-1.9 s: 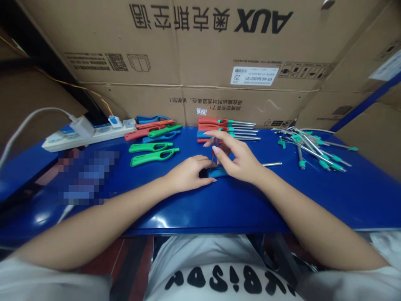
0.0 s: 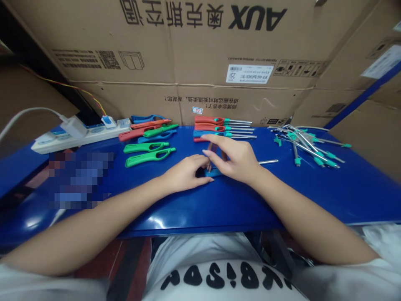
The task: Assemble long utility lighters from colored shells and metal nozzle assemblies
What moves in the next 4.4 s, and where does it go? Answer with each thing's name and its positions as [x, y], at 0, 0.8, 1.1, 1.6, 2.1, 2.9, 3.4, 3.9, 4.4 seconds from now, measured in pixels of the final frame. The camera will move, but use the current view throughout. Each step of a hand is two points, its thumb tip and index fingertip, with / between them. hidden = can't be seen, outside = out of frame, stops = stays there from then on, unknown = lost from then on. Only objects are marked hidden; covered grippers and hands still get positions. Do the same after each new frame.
right hand: [208, 152]/[200, 138] [209, 149]/[204, 138] [207, 150]/[204, 142] [208, 151]/[202, 143] [209, 151]/[201, 139] [207, 152]/[202, 146] [209, 150]/[201, 147] [209, 145]/[201, 140] [210, 149]/[197, 142]

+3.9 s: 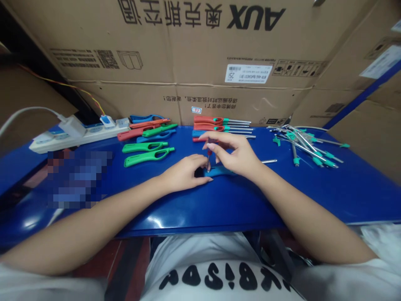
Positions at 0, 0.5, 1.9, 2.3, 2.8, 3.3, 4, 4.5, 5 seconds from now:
right hand: [208, 145]/[199, 140] [208, 149]/[195, 142] [211, 148]/[196, 144] [207, 149]/[202, 146] [206, 154]/[195, 153] [208, 148]/[196, 142] [204, 150]/[199, 146] [210, 150]/[201, 150] [208, 150]/[200, 148]

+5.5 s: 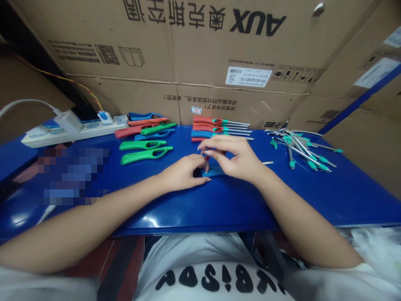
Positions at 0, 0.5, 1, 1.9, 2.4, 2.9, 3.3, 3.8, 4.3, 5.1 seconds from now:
blue utility lighter: [220, 171] [221, 171] [218, 167] [222, 124] stops
small red screwdriver: [207, 156] [210, 155] [259, 131] [270, 143] stops
green lighter shell half: [157, 128] [157, 128] [157, 128] [157, 128] [157, 128] [157, 128] [157, 128] [163, 123] [162, 119] [164, 124]
left hand: [209, 180]/[206, 174] [210, 179]/[207, 173] [189, 174]/[195, 166] [202, 126]/[204, 125] [202, 127]/[203, 126] [202, 127]/[202, 122] [184, 114]/[182, 112] [160, 131]/[158, 126] [153, 120]/[157, 117] [157, 133]/[160, 123]
right hand: [207, 151]/[199, 153] [204, 149]/[205, 149] [268, 115]/[266, 122] [271, 152]/[271, 151] [270, 152]/[269, 150] [265, 149]/[270, 148] [269, 142]/[272, 144] [275, 125]/[273, 126] [261, 127]/[269, 142] [257, 130]/[266, 144]

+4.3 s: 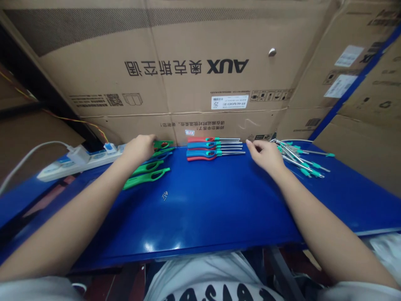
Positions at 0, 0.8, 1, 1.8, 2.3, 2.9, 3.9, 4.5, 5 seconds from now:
green lighter shell half: [159, 145] [162, 148] [160, 143] [202, 180] [209, 178] [206, 176] [201, 173] stops
green lighter shell half: hidden hidden [160, 146] [202, 184] [192, 179] [212, 191] [203, 185] stops
left hand: [152, 146]/[155, 142] [157, 157]/[159, 147] [159, 151]/[160, 144] [203, 195]/[205, 175] [195, 182]/[201, 169] [206, 189]/[207, 180] [196, 190]/[195, 186] stops
right hand: [247, 142]/[257, 155] [244, 145]/[255, 157] [245, 145]/[253, 156] [215, 187]/[214, 183] [223, 174]/[227, 180] [223, 171]/[226, 176] [277, 151]/[280, 152] [282, 147]/[285, 149] [272, 157]/[273, 156]

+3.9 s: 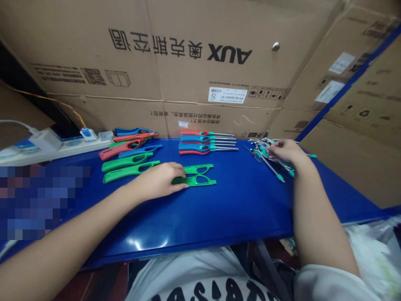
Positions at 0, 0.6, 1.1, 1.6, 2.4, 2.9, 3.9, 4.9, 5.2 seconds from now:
metal nozzle assembly with wires: hidden [280, 147] [273, 151] [260, 145] [222, 177] [223, 178] [224, 180] [221, 180] [220, 180]
left hand: [187, 185]/[186, 181] [187, 185]/[186, 181] [187, 185]/[186, 181] [187, 184]/[186, 179] [196, 173]/[197, 170] [192, 174]/[195, 171] [189, 179]/[191, 177] stops
right hand: [268, 150]/[271, 151] [273, 146]/[276, 148] [263, 155]/[264, 154] [249, 145]/[252, 145] [217, 181]/[214, 182] [216, 180]/[217, 180] [217, 182]/[219, 182] [207, 184]/[207, 184] [207, 186]/[211, 187]

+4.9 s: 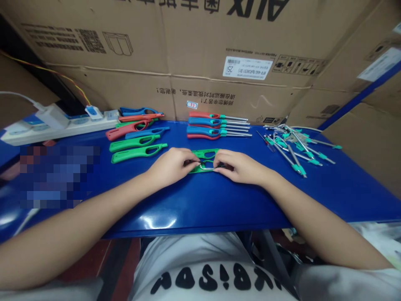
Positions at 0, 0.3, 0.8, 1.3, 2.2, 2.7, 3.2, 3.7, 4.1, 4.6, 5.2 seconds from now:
left hand: [197, 164]/[200, 165] [198, 164]/[200, 165] [199, 164]/[201, 166] [198, 165]/[202, 167] [195, 176]/[200, 169] [202, 173]/[208, 165] [206, 167]/[205, 165] [203, 165]/[207, 167] [204, 166]/[209, 169] [205, 173]/[210, 169] [204, 173]/[210, 172]

